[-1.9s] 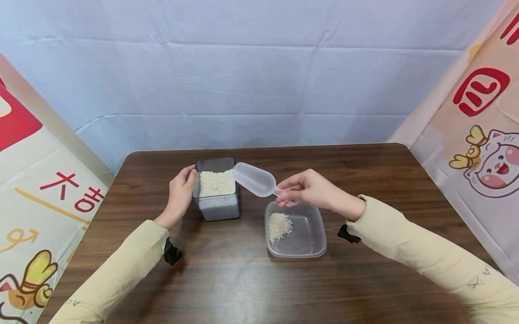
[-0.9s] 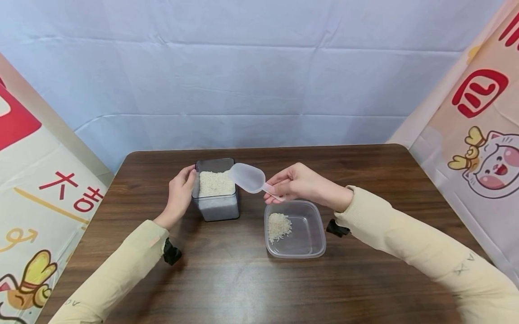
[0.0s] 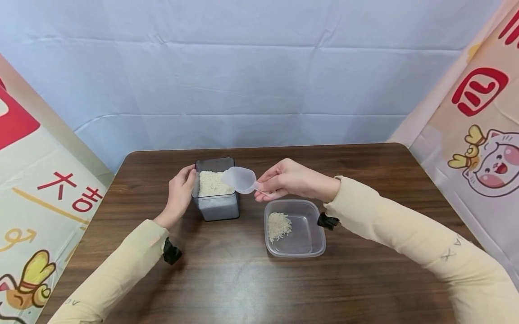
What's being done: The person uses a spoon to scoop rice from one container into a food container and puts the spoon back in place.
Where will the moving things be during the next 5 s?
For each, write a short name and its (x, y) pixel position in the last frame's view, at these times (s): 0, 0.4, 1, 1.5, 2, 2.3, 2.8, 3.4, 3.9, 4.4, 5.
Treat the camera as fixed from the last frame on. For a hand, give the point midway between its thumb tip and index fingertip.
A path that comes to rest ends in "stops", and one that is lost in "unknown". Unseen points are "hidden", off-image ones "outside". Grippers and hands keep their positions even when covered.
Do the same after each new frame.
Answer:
translucent plastic scoop: (243, 181) (241, 182) (235, 182) (232, 182) (231, 184) (229, 184) (228, 184) (227, 186) (225, 186) stops
right hand: (262, 189) (258, 188) (252, 187) (247, 185) (245, 187) (243, 184) (239, 182) (236, 180) (232, 181) stops

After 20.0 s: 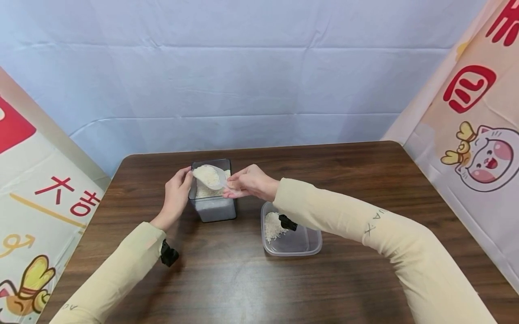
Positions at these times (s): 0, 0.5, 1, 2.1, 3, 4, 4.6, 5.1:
translucent plastic scoop: (213, 178) (213, 177) (213, 176) (215, 178) (217, 181) (221, 184) (226, 188) (231, 190)
right hand: (232, 184) (233, 184) (233, 184) (238, 188) (240, 191) (245, 197) (251, 202) (259, 201)

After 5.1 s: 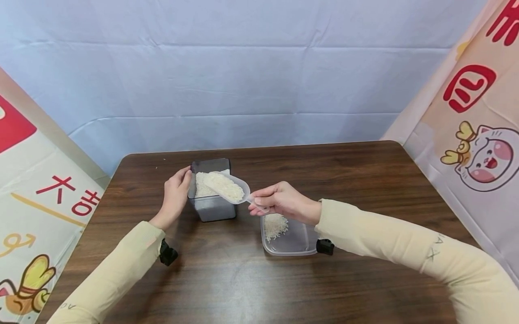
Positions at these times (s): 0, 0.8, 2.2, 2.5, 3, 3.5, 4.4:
translucent plastic scoop: (231, 190) (244, 190) (268, 193) (272, 194) (280, 196) (285, 199) (293, 203)
right hand: (258, 200) (273, 200) (296, 202) (300, 202) (307, 204) (312, 206) (320, 209)

